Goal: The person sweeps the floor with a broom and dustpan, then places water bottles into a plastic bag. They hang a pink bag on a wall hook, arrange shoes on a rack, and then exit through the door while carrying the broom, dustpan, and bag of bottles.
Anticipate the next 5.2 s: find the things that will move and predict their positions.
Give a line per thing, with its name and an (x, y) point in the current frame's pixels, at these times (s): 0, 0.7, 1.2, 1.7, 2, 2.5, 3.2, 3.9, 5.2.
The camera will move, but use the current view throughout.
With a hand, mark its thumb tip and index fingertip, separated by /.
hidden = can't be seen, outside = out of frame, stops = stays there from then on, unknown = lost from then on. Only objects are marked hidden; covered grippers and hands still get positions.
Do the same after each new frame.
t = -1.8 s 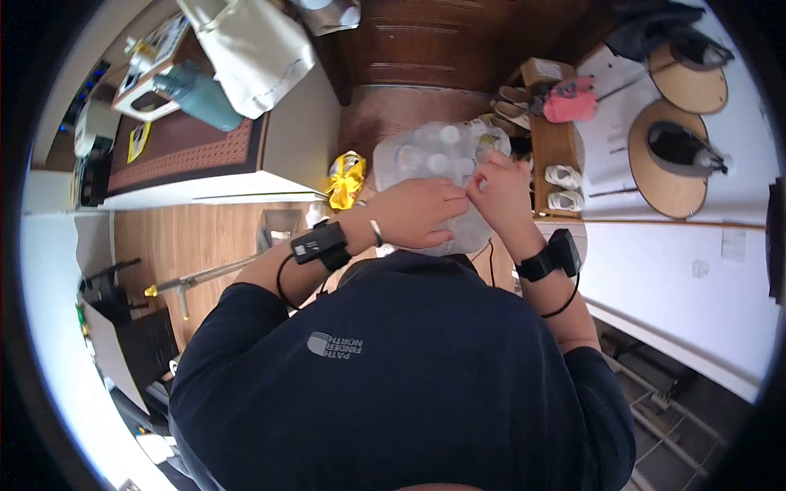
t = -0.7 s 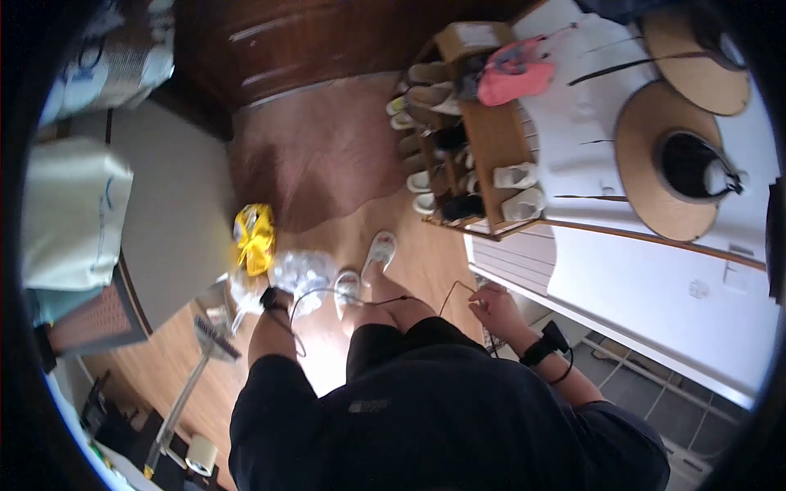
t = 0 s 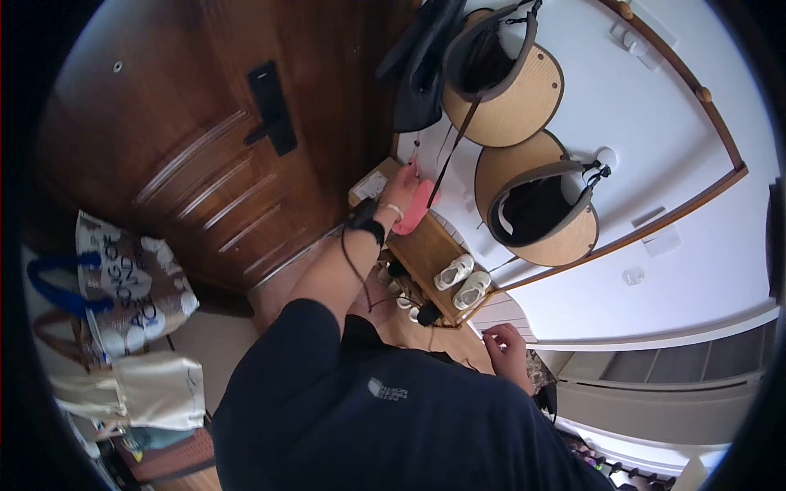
pink sun hat with gray lining: (413, 206) (401, 192) (400, 192) (386, 141) (405, 147) (464, 187) (550, 121) (531, 138) (531, 138)
white child's shoe: (453, 273) (453, 273) (453, 273) (453, 273) (453, 273) (453, 273) (453, 273) (453, 273) (450, 255)
left hand: (416, 177)/(408, 168) (425, 95)/(427, 97) (406, 138)/(411, 135) (448, 26)/(443, 36) outside (500, 47)/(511, 54) (582, 4)/(593, 4) (508, 112)/(535, 107) (345, 171)/(347, 174)
right hand: (486, 336)/(487, 336) (412, 264)/(412, 266) (421, 239)/(421, 243) (408, 126)/(433, 106) (427, 122)/(429, 125) (552, 75)/(552, 72) (621, 50)/(621, 46) (536, 187)/(557, 183) (432, 255)/(439, 257)

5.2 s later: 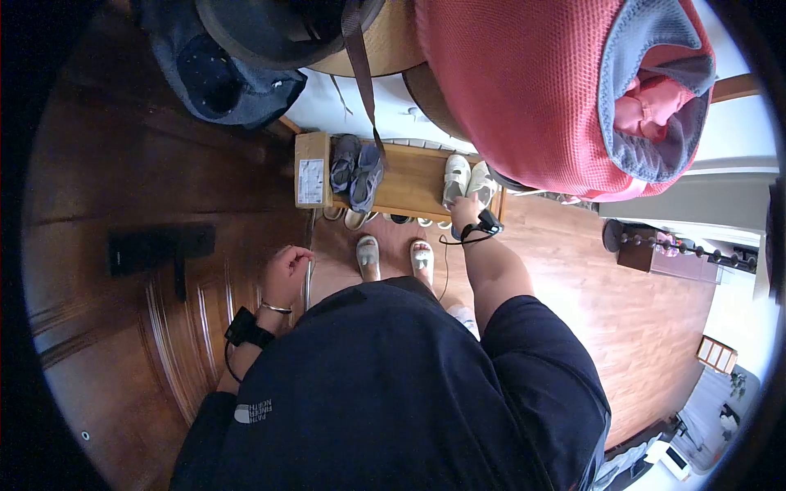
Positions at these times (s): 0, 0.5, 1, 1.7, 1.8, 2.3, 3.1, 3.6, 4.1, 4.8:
white child's shoe: (456, 179) (437, 175) (453, 188) (460, 184) (464, 184) (479, 181) stops
white child's shoe: (483, 183) (483, 183) (476, 201) (485, 180) (486, 177) (500, 185) stops
dark gray shoe: (344, 163) (344, 163) (344, 163) (344, 163) (344, 163) (346, 162) (397, 162) (404, 155) (391, 161) (402, 156)
dark gray shoe: (366, 177) (366, 177) (366, 177) (366, 177) (366, 177) (370, 173) (432, 177) (439, 176) (425, 174) (437, 172)
left hand: (305, 257)/(308, 255) (312, 244)/(316, 243) (330, 256)/(333, 255) (345, 258)/(347, 255) (350, 250)/(352, 248) (353, 186)/(345, 179) (417, 171)/(410, 162) (431, 168)/(435, 144) (424, 183)/(422, 183) (428, 175)/(431, 170)
right hand: (446, 207)/(453, 201) (445, 200)/(447, 195) (462, 223)/(464, 223) (467, 190)/(476, 196) (474, 192)/(482, 197) (478, 225)/(480, 226) (480, 251)/(480, 251) (445, 183)/(449, 177) (434, 183)/(437, 184) (440, 190)/(428, 177)

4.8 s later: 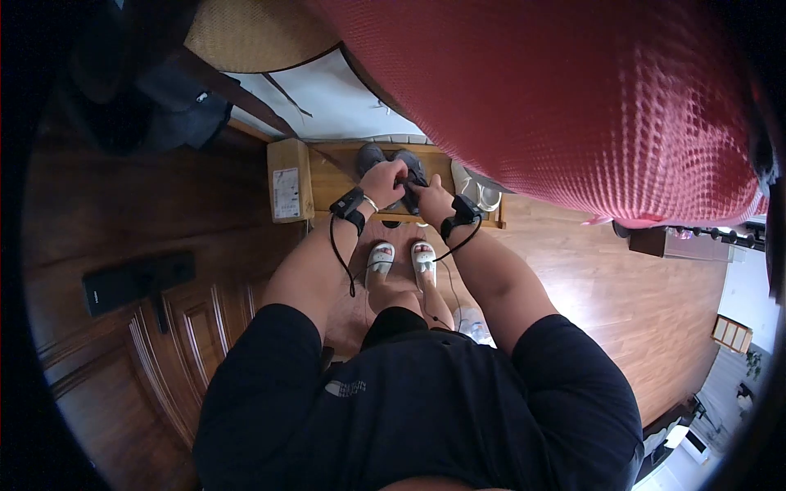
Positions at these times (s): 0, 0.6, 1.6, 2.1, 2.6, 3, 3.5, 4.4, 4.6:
dark gray shoe: (372, 164) (373, 163) (402, 163) stops
dark gray shoe: (413, 178) (416, 182) (433, 166) stops
small cardboard box: (289, 182) (289, 182) (289, 182) (289, 182) (303, 164) (302, 156) (302, 156) (302, 156) hidden
left hand: (403, 183)/(405, 176) (408, 166)/(411, 163) (357, 175)/(333, 163) (325, 187)/(319, 163) (315, 200)/(292, 164) (354, 197)/(360, 169) (342, 239)/(362, 229) (436, 234)/(433, 223) (472, 234)/(468, 225)
right hand: (420, 197)/(406, 184) (422, 189)/(431, 173) (437, 212)/(444, 198) (469, 280)/(472, 266) (470, 312)/(475, 302) (456, 330)/(462, 321) (463, 362)/(466, 356) (497, 385)/(493, 383) (528, 384)/(523, 382)

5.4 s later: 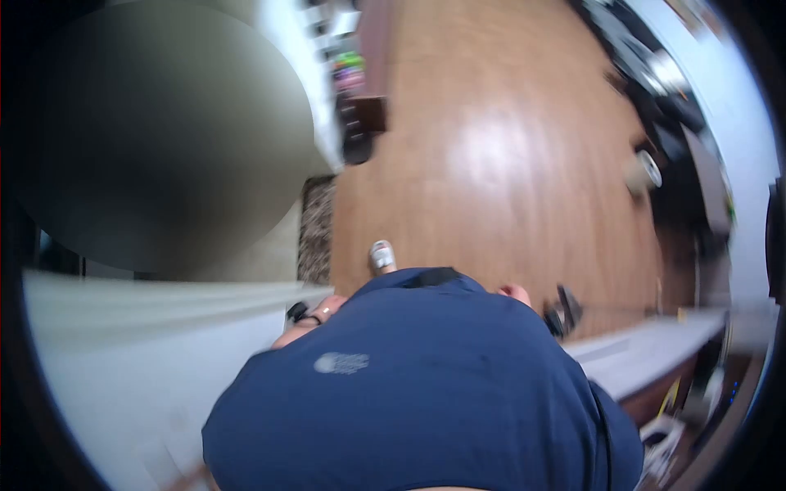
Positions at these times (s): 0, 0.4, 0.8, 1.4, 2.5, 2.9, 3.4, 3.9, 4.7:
gray broom and dustpan set: (589, 309) (589, 309) (589, 309) (600, 302) (610, 232) (642, 195) (666, 170) (662, 155) (656, 146)
left hand: (351, 299)/(353, 303) (359, 187)/(354, 192) (408, 160)/(401, 162) (512, 156)/(501, 156) (671, 136)/(675, 143) (700, 147)/(711, 145) (704, 122)/(699, 121) (687, 88)/(687, 91) (672, 71)/(671, 78)
right hand: (498, 291)/(500, 292) (495, 265)/(495, 268) (526, 287)/(524, 290) (666, 271)/(659, 269) (682, 166)/(678, 168) (686, 156)/(685, 156) (695, 119)/(696, 119) (685, 87)/(684, 90) (674, 73)/(673, 76)

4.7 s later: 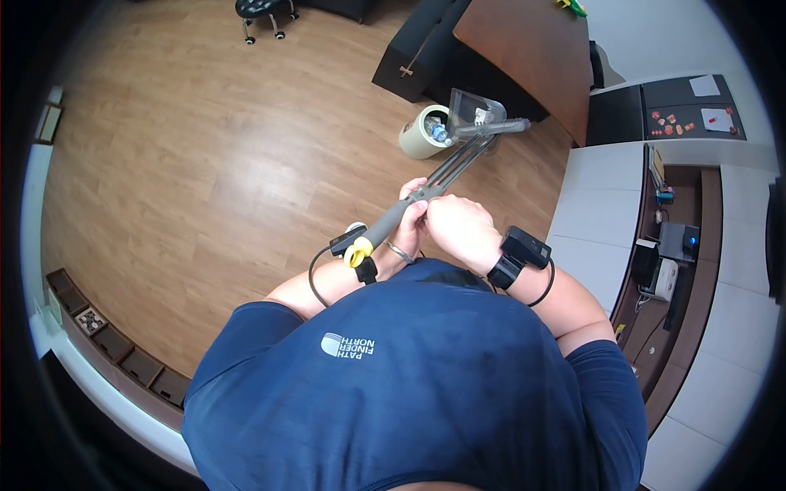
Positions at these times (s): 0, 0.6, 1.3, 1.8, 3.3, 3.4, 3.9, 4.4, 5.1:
gray broom and dustpan set: (452, 167) (443, 157) (440, 159) (465, 162) (527, 473) (533, 476) (534, 486) outside (570, 475)
dark brown wooden door: (576, 466) (576, 466) (576, 466) (576, 466) (576, 466) (576, 466) (576, 466) (576, 466) (595, 448)
left hand: (422, 202)/(426, 181) (409, 200)/(416, 179) (410, 207)/(415, 182) (445, 215)/(443, 183) (536, 424)/(536, 417) (538, 420)/(538, 415) (549, 461)/(550, 457) (557, 475)/(560, 472) (569, 460)/(568, 458)
right hand: (437, 221)/(442, 225) (425, 213)/(430, 216) (425, 220)/(431, 225) (452, 225)/(453, 230) (511, 487)/(507, 490) (518, 490)/outside outside outside (566, 480)/(564, 481)

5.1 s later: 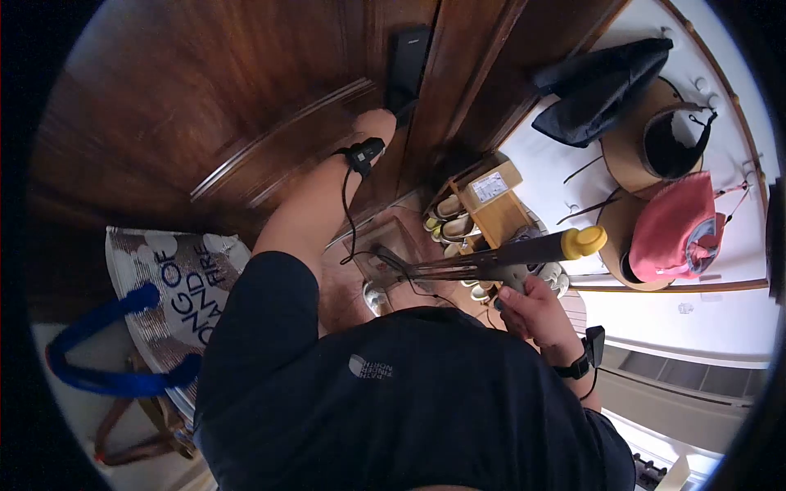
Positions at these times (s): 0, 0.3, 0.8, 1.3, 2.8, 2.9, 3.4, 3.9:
gray broom and dustpan set: (454, 265) (408, 204) (365, 118) (327, 94) (318, 37) (318, 37) hidden hidden
dark brown wooden door: (264, 104) (240, 103) (195, 85) (149, 117) (160, 98) (168, 85) (234, 64) (264, 67)
left hand: (384, 122)/(380, 123) (372, 100)/(368, 102) (306, 48)/(304, 53) (247, 41)/(245, 50) (263, 45)/(260, 47) (278, 43)/(275, 46) (364, 89)/(362, 79) (392, 121)/(384, 113)
right hand: (501, 288)/(510, 305) (445, 217)/(450, 236) (370, 127)/(378, 136) (321, 90)/(332, 98) (292, 98)/(288, 82) (316, 105)/(311, 91) (516, 216)/(519, 206) (584, 316)/(591, 309)

